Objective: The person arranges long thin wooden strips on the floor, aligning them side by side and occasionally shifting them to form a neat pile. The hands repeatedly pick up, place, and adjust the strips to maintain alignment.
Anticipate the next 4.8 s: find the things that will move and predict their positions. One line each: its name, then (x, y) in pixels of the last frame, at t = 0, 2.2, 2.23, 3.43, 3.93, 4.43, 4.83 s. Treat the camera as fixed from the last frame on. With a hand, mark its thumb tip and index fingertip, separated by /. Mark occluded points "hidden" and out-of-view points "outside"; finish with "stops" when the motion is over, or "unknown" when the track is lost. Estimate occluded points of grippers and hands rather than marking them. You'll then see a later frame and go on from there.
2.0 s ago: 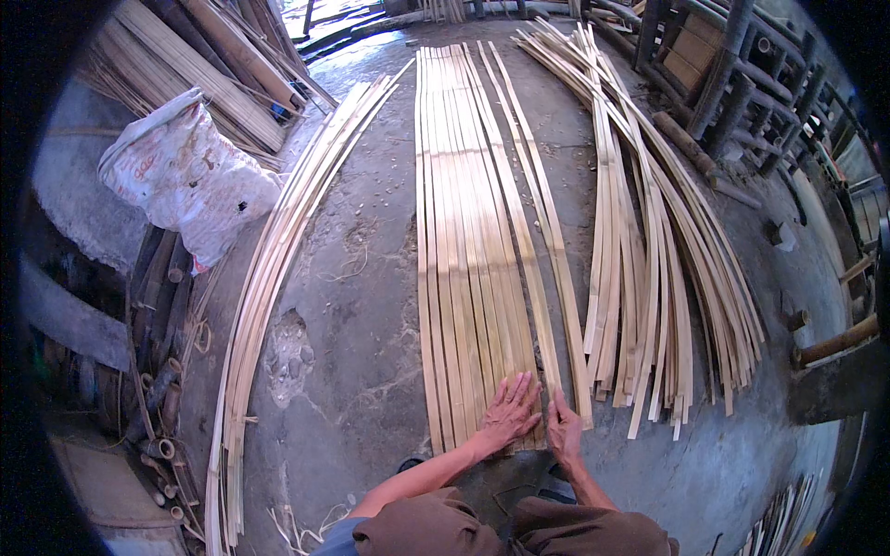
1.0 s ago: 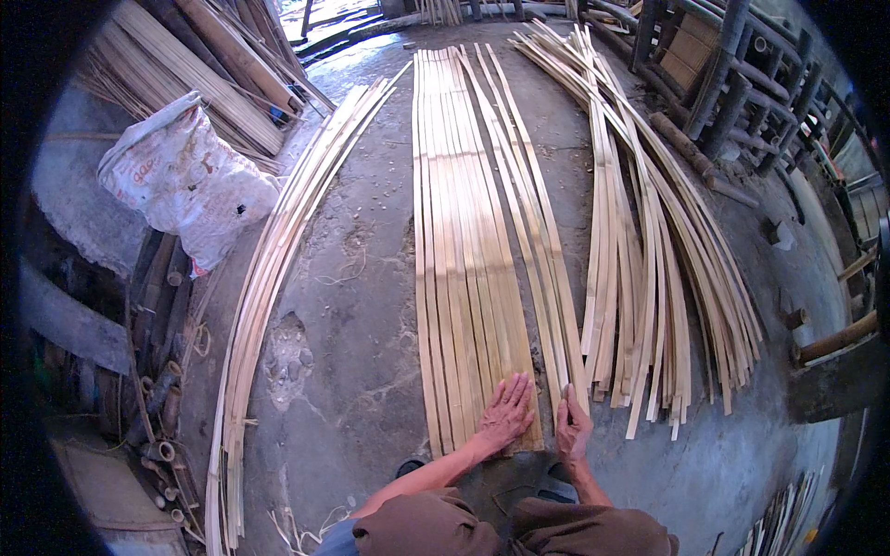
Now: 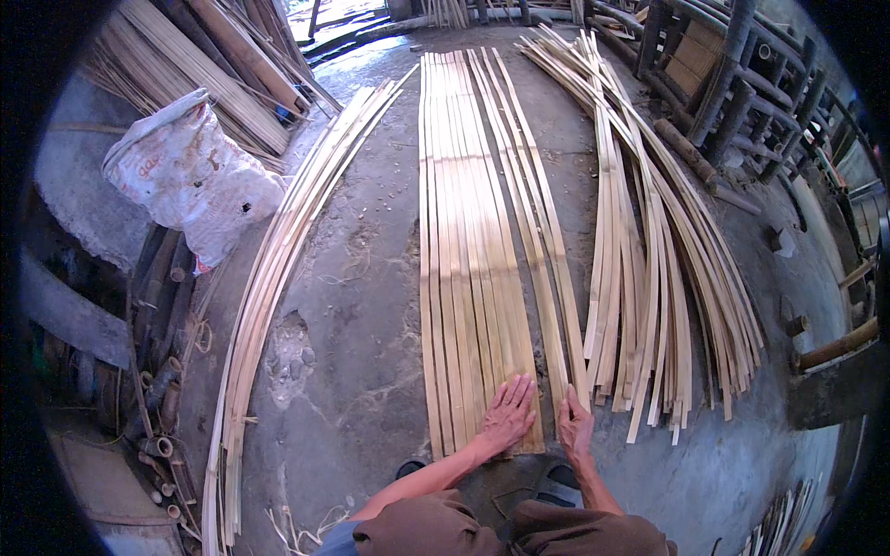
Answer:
long thin bamboo strip: (559, 253) (563, 282) (563, 279) (550, 256) stops
long thin bamboo strip: (552, 256) (554, 283) (554, 280) (543, 258) stops
long thin bamboo strip: (531, 260) (531, 260) (531, 260) (525, 263) (528, 263) (508, 250) (439, 249)
left hand: (533, 413)/(530, 383) (514, 402)/(514, 372) (513, 401)/(513, 372) (516, 398)/(516, 369) (517, 398)/(526, 375) (514, 391)/(511, 368) (433, 348)/(443, 346)
right hand: (565, 401)/(571, 386) (576, 405)/(586, 388) (576, 406)/(588, 388) (538, 408)/(549, 391) (541, 410)/(551, 392) (528, 421)/(537, 400) (459, 403)/(469, 381)

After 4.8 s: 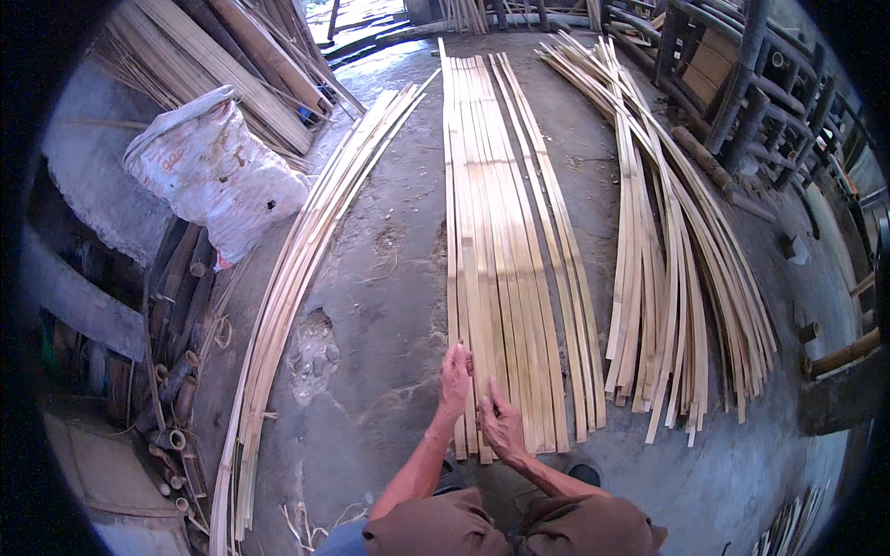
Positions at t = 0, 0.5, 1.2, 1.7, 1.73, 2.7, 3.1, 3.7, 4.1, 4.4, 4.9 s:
long thin bamboo strip: (573, 257) (573, 257) (573, 257) (573, 257) (573, 257) (578, 264) (582, 264) (566, 247) (459, 256) (435, 269) (431, 276)
long thin bamboo strip: (469, 250) (440, 270) (450, 278) stops
left hand: (459, 348)/(469, 346) (450, 366)/(449, 356) (462, 376)/(442, 361) (455, 378)/(432, 361) (454, 378)/(431, 361) (452, 386)/(434, 365) (454, 386)/(433, 366) (466, 370)/(452, 353) (486, 344)/(469, 333) (448, 366)/(431, 347) (447, 375)/(428, 357)
right hand: (484, 402)/(494, 380) (453, 426)/(459, 395) (459, 439)/(456, 411) (480, 430)/(473, 428) (488, 426)/(482, 422) (585, 412)/(595, 398) (601, 411)/(611, 390) (582, 403)/(572, 410) (488, 409)/(478, 412) (477, 437)/(473, 428) (565, 402)/(562, 393)

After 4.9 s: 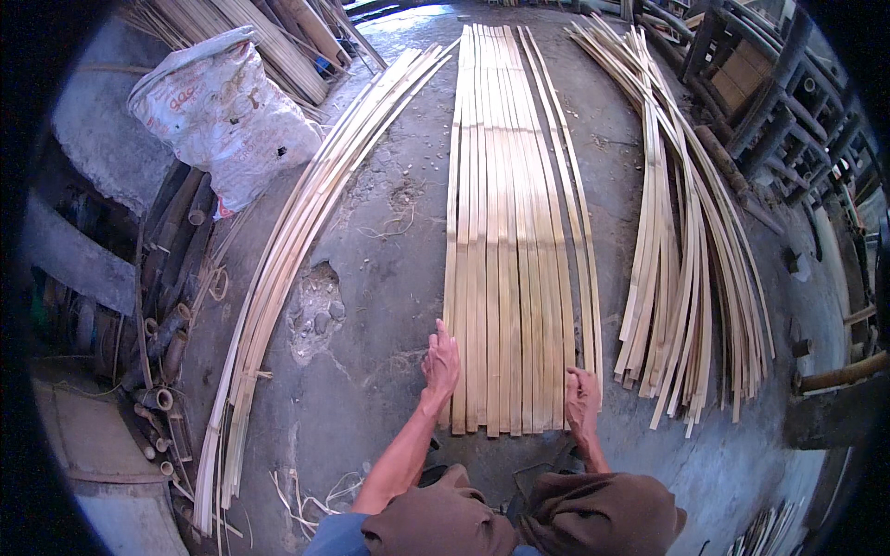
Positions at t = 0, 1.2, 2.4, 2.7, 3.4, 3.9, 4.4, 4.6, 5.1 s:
long thin bamboo strip: (451, 236) (408, 223) (408, 235) stops
long thin bamboo strip: (588, 236) (596, 222) (588, 237) (578, 236) (578, 234) (486, 221) (447, 238) (440, 241) (441, 244)
left hand: (455, 341)/(437, 321) (404, 330)/(388, 316) (462, 341)/(451, 324) (452, 341)/(442, 323) (463, 339)/(449, 317) (497, 311)/(493, 312) (449, 329)/(434, 311) stops
right hand: (573, 379)/(570, 370) (604, 374)/(601, 371) (542, 379)/(538, 371) (589, 380)/(599, 364) (588, 371)/(589, 365) (500, 382)/(503, 362) (499, 402)/(496, 388) (493, 405)/(490, 393) (497, 406)/(493, 396)

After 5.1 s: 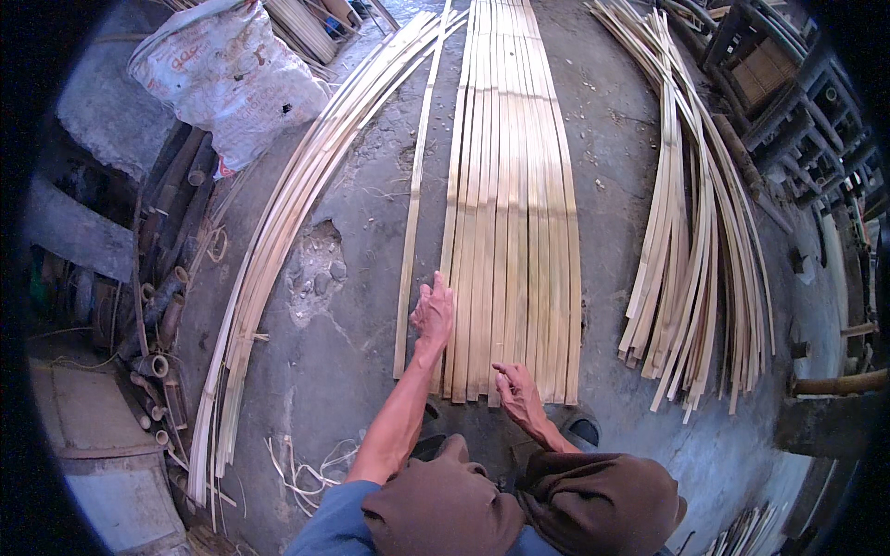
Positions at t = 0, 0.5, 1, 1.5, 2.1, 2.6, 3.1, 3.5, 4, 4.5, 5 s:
long thin bamboo strip: (414, 200) (415, 198) (415, 195) (438, 199) stops
long thin bamboo strip: (572, 213) (572, 213) (572, 213) (572, 213) (572, 213) (572, 213) (588, 209) (691, 162) (686, 201) (669, 223) hidden
left hand: (450, 296)/(435, 274) (429, 296)/(406, 277) (410, 288)/(387, 266) (433, 289)/(420, 273) (441, 300)/(429, 282) (450, 300)/(430, 280) (548, 376)/(555, 345) (553, 377)/(561, 345) (538, 376)/(547, 346) (530, 380)/(536, 348) (531, 381)/(535, 345)
right hand: (500, 376)/(496, 365) (503, 378)/(499, 367) (501, 382)/(497, 370) (499, 382)/(495, 372) (524, 367)/(522, 359) (579, 352)/(590, 337) (578, 342)/(575, 340) (669, 325)/(661, 338) (659, 295)/(671, 287) (628, 314)/(638, 303) (565, 313)/(563, 314)

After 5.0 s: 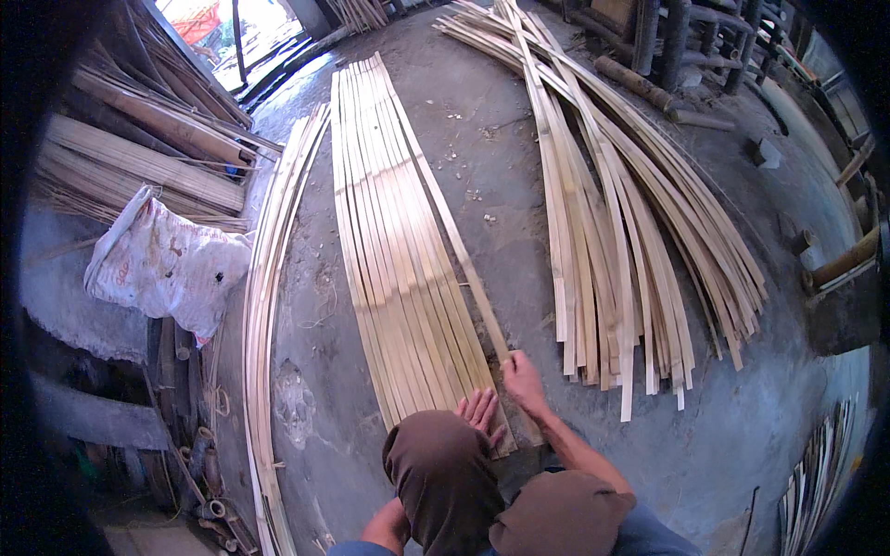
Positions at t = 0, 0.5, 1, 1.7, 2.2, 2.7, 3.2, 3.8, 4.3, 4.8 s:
long thin bamboo strip: (463, 259) (606, 164) (680, 142) (679, 171) (679, 165) hidden hidden hidden hidden hidden
long thin bamboo strip: (448, 277) (448, 277) (448, 277) (448, 277) (448, 277) (452, 275) (629, 161) (611, 199) (605, 189) hidden
long thin bamboo strip: (439, 279) (439, 279) (439, 279) (439, 279) (439, 279) (439, 279) (439, 279) (439, 279) (439, 279) (471, 252)
left hand: (504, 429)/(493, 396) (479, 416)/(477, 401) (465, 494)/(482, 480) (474, 506)/(492, 493) (473, 479)/(476, 462) (482, 414)/(469, 388) stops
right hand: (505, 359)/(507, 358) (674, 284)/(682, 269) (717, 274)/(725, 260) (728, 269)/(733, 257) (723, 267)/(729, 259) (489, 372)/(499, 366) (622, 306)/(619, 303) (634, 297)/(642, 289) (503, 374)/(509, 363) (525, 353)/(523, 358)

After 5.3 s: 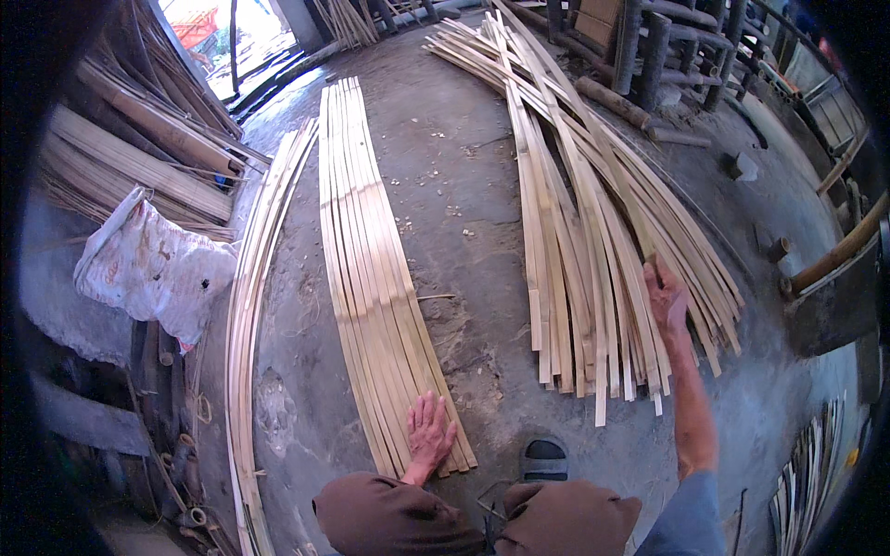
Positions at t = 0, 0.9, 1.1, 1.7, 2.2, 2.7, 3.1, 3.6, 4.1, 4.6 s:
long thin bamboo strip: (612, 167) (644, 188) hidden hidden hidden hidden hidden hidden hidden hidden
long thin bamboo strip: (410, 293) (410, 293) (410, 293) (406, 297) (413, 291) (509, 198) (533, 199) (524, 194) stops
long thin bamboo strip: (402, 296) (402, 296) (402, 296) (402, 296) (402, 296) (402, 296) (402, 296) (402, 296) (395, 300) (438, 247)
right hand: (644, 268)/(654, 251) (701, 252)/(708, 241) (649, 266)/(653, 251) (444, 399)/(453, 389) (450, 383)/(457, 379) (538, 306)/(551, 276) (544, 286)/(555, 264) (521, 313)/(526, 298) (437, 399)/(443, 386) (494, 349)/(495, 341)

